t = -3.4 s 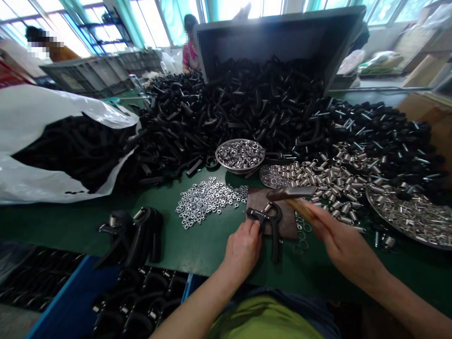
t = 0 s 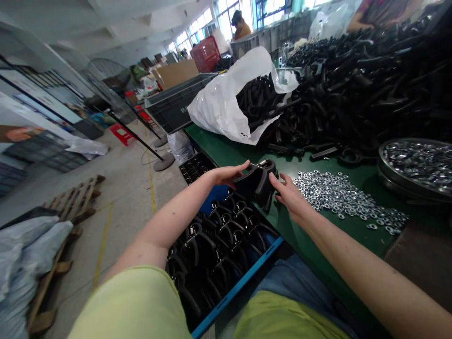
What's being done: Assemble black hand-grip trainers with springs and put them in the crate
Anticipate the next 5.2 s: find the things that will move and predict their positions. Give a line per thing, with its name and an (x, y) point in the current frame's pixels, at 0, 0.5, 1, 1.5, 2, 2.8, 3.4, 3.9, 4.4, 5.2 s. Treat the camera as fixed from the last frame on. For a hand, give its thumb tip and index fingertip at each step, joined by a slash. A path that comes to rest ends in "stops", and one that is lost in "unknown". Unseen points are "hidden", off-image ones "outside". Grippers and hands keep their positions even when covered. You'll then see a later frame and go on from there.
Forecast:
stack of black hand-grip trainers: (258, 183) (260, 172) (266, 182) (271, 182) (233, 215) (199, 273) (207, 272) (219, 264) hidden hidden
left hand: (249, 160)/(250, 182) (258, 170)/(265, 178) (278, 213)/(281, 202) (281, 212)/(284, 191) (253, 246)/(249, 222) (203, 265)/(213, 268) (211, 263)/(223, 267) (223, 253)/(222, 250) (280, 234)/(281, 233) outside
right hand: (273, 175)/(275, 173) (263, 176)/(273, 156) (264, 194)/(283, 166) (268, 196)/(287, 168) (238, 240)/(245, 197) (209, 283)/(208, 259) (216, 283)/(219, 260) (228, 272)/(226, 262) (343, 305)/(326, 278) unknown

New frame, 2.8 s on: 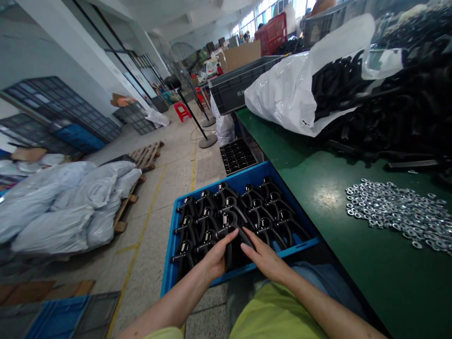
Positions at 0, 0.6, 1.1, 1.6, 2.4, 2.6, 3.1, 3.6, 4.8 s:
stack of black hand-grip trainers: (233, 235) (236, 238) (251, 236) hidden hidden hidden hidden hidden hidden
left hand: (238, 230)/(245, 237) (242, 232)/(251, 241) (257, 228)/(256, 226) (327, 231)/(326, 233) unknown
right hand: (244, 244)/(243, 227) (244, 250)/(248, 234) (259, 246)/(256, 237) (410, 324)/(388, 291) unknown

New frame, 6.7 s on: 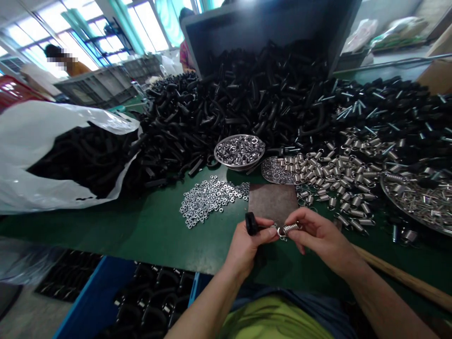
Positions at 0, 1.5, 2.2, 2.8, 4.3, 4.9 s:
black grip handle with adjusting screw: (251, 225) (276, 236) (271, 237) (288, 232) (271, 228) (262, 221)
steel coil spring: (290, 228) (286, 220) (275, 207) (294, 213) (262, 209) (252, 199)
left hand: (278, 230)/(272, 224) (300, 243)/(289, 244) (274, 213)/(285, 229) (303, 232)/(298, 241) (270, 216)/(273, 222) (259, 208)/(262, 214)
right hand: (287, 230)/(287, 225) (281, 224)/(278, 218) (310, 211)/(307, 214) (296, 227)/(290, 228) (283, 218)/(282, 232) (276, 219)/(270, 215)

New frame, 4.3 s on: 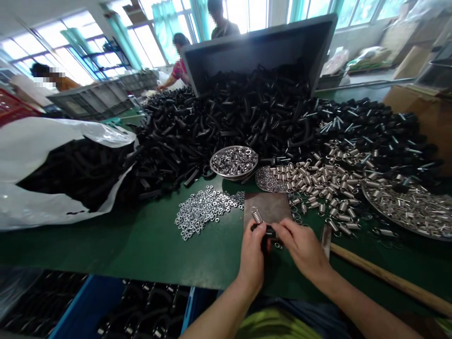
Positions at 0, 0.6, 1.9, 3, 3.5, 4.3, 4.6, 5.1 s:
black grip handle with adjusting screw: (265, 235) (257, 229) (261, 221) (265, 224) stops
steel coil spring: (256, 217) (246, 208) (264, 201) (273, 212) stops
left hand: (263, 223)/(267, 229) (253, 216)/(256, 222) (274, 231)/(256, 212) (273, 237)/(262, 217) stops
right hand: (276, 225)/(276, 239) (269, 226)/(264, 223) (268, 212)/(266, 224) (260, 174)/(260, 169) (267, 185)/(263, 185) (270, 209)/(258, 208) (268, 208)/(266, 206) (266, 208)/(265, 204)

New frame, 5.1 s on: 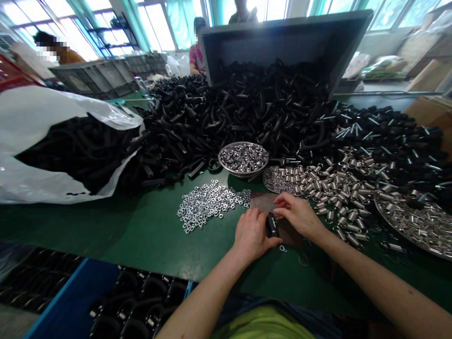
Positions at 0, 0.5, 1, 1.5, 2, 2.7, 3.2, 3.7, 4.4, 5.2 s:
wooden-handled hammer: (338, 262) (338, 262) (338, 262) (338, 262) (338, 262) (338, 262) (338, 262) (369, 274) (322, 218) (376, 278)
black grip handle with adjusting screw: (272, 226) (271, 228) (273, 227) (273, 229) (262, 213) (264, 230) (269, 224) (271, 227) (271, 227) (281, 225)
steel coil spring: (281, 216) (281, 216) (281, 215) (282, 217) (273, 203) (275, 201) (278, 209) (281, 217) (281, 217) (283, 204)
left hand: (280, 242)/(269, 219) (281, 240)/(268, 219) (280, 243)/(275, 215) (279, 245)/(276, 216) (271, 218)/(263, 204) (258, 210)/(266, 210) (283, 237)/(276, 211) (280, 244)/(271, 220) (279, 245)/(271, 220) (299, 245)/(278, 222)
right hand: (276, 210)/(275, 205) (271, 218)/(266, 218) (288, 187)/(285, 188) (289, 187)/(287, 189) (292, 196)/(290, 196) (280, 214)/(279, 218) (279, 219)/(276, 220) (356, 280)/(360, 267) (320, 229)/(307, 209) (325, 259)/(325, 230)

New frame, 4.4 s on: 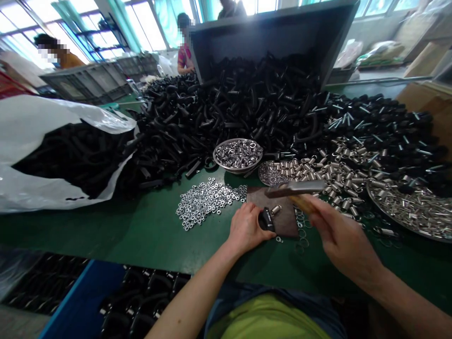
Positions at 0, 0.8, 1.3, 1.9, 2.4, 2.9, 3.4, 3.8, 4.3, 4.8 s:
wooden-handled hammer: (311, 207) (367, 261) stops
black grip handle with adjusting screw: (267, 220) (276, 217) (294, 235) (292, 235) (293, 240) (290, 249) (282, 250) (281, 248) stops
steel coil spring: (276, 210) (276, 197) (286, 207) (286, 200) (280, 213) (283, 227) (281, 234) (274, 228) (272, 215) (272, 215)
black hooked grip handle: hidden hidden (163, 182) (208, 209) (262, 226) (265, 238) (262, 246) (263, 236) (258, 237) (258, 237)
left hand: (275, 236)/(266, 213) (290, 234)/(271, 214) (173, 184)/(178, 177) (224, 199)/(215, 198) (298, 245)/(273, 221) (296, 257)/(270, 208) (289, 263)/(268, 222) (285, 253)/(271, 216) (262, 191)/(264, 187) (268, 172)/(270, 172)
right hand: (310, 218)/(298, 199) (317, 246)/(316, 219) (285, 217)/(283, 220) (294, 209)/(288, 209) (292, 230)/(284, 229) (279, 231)/(277, 236) (280, 239)/(275, 243) (271, 230)/(269, 232) (285, 171)/(281, 175) (280, 171)/(279, 172)

